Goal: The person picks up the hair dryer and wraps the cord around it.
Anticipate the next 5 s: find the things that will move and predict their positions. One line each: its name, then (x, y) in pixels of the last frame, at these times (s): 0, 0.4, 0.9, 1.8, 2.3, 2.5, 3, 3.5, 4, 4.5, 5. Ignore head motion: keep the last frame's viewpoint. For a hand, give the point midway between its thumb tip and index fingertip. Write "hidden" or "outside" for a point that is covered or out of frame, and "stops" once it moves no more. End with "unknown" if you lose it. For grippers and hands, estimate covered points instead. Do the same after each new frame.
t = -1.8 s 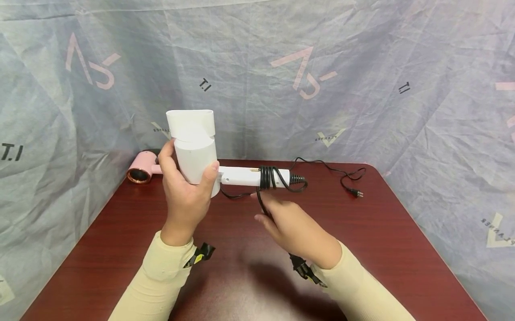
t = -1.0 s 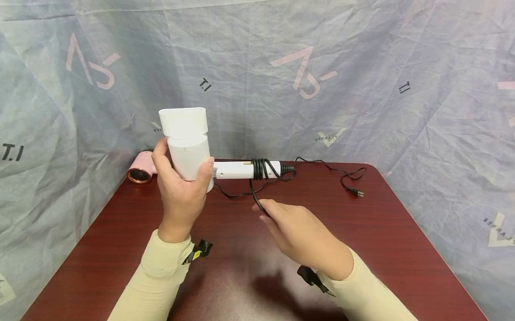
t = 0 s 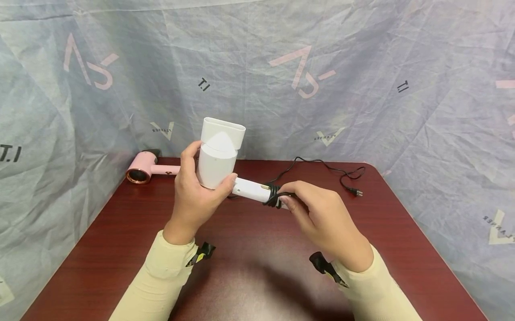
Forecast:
white hair dryer: (220, 171) (221, 174) (222, 177) (216, 176) (211, 173) (208, 170) (205, 169) (204, 167) (206, 167) (213, 170) (224, 173)
left hand: (219, 159) (220, 161) (220, 164) (214, 162) (209, 158) (206, 155) (202, 154) (201, 151) (204, 151) (213, 155) (225, 159)
right hand: (281, 198) (286, 192) (288, 190) (278, 189) (268, 194) (269, 195) (263, 205) (255, 201) (258, 205) (261, 203) (264, 202)

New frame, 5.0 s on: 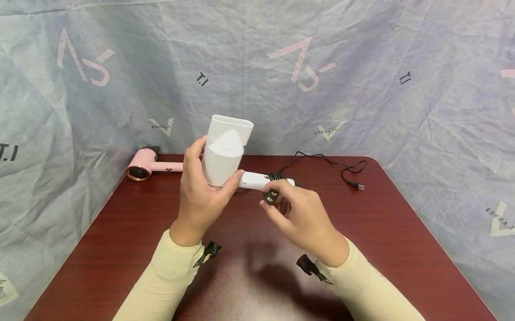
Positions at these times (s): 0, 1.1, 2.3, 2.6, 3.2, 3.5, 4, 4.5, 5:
white hair dryer: (224, 169) (229, 175) (312, 160) (336, 157) (370, 165) (382, 172) (383, 178) (380, 178) (379, 180)
left hand: (225, 155) (230, 163) (233, 162) stops
right hand: (265, 198) (263, 200) (330, 186) (351, 179) (382, 184) (392, 189) (395, 192) stops

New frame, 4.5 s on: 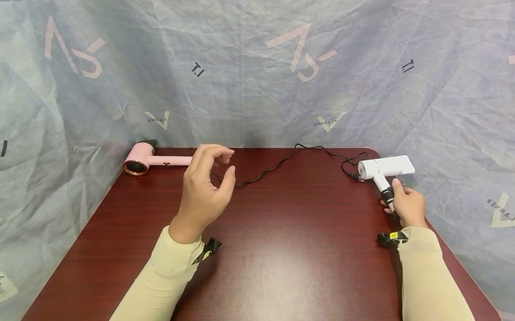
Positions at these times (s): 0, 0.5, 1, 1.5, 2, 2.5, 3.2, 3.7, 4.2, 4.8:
left hand: (231, 160) (231, 160) (231, 160) (231, 161) (232, 162) (231, 161) (217, 153) (197, 145) (174, 149) (148, 156)
right hand: (395, 186) (396, 189) (392, 188) (378, 192) (373, 197) (370, 199) (370, 184) (359, 184) (355, 186) (355, 188)

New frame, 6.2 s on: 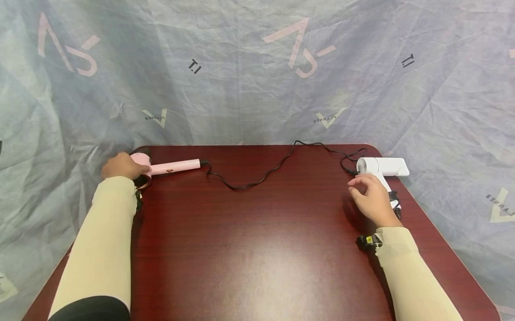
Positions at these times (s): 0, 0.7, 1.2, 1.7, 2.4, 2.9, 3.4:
pink hair dryer: (142, 167) (142, 183) (143, 187) (142, 188) (137, 178) (154, 154) (172, 136)
left hand: (137, 167) (140, 187) (146, 191) (147, 193) (145, 183) (158, 155) (175, 138)
right hand: (352, 186) (346, 192) (342, 197) (341, 200) (339, 195) (306, 179) (292, 158)

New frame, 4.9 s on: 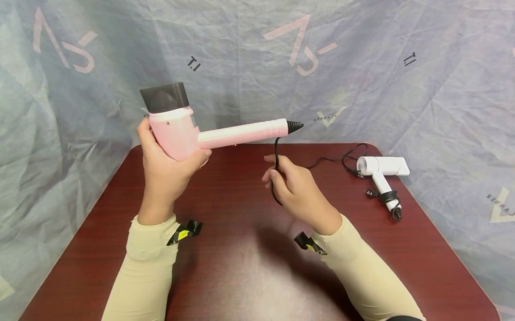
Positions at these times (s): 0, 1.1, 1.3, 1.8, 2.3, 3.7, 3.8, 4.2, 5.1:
pink hair dryer: (179, 134) (187, 139) (190, 141) (194, 145) (193, 149) (182, 141) (181, 140) (178, 139) (171, 135)
left hand: (185, 132) (189, 133) (191, 135) (197, 139) (198, 142) (191, 138) (190, 137) (189, 135) (180, 130)
right hand: (268, 166) (290, 170) (295, 169) (301, 168) (301, 175) (286, 176) (281, 174) (281, 179) (278, 189)

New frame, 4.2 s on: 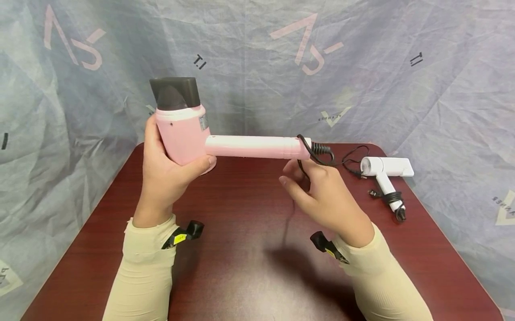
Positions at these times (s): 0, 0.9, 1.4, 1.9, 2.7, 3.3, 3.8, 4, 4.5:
pink hair dryer: (186, 136) (178, 132) (178, 132) (192, 138) (202, 148) (204, 152) (202, 150) (201, 150) (200, 146)
left hand: (196, 133) (187, 127) (182, 125) (192, 131) (204, 141) (208, 144) (205, 144) (204, 143) (204, 139)
right hand: (286, 178) (283, 187) (284, 189) (292, 178) (304, 172) (307, 169) (306, 165) (305, 165) (299, 168)

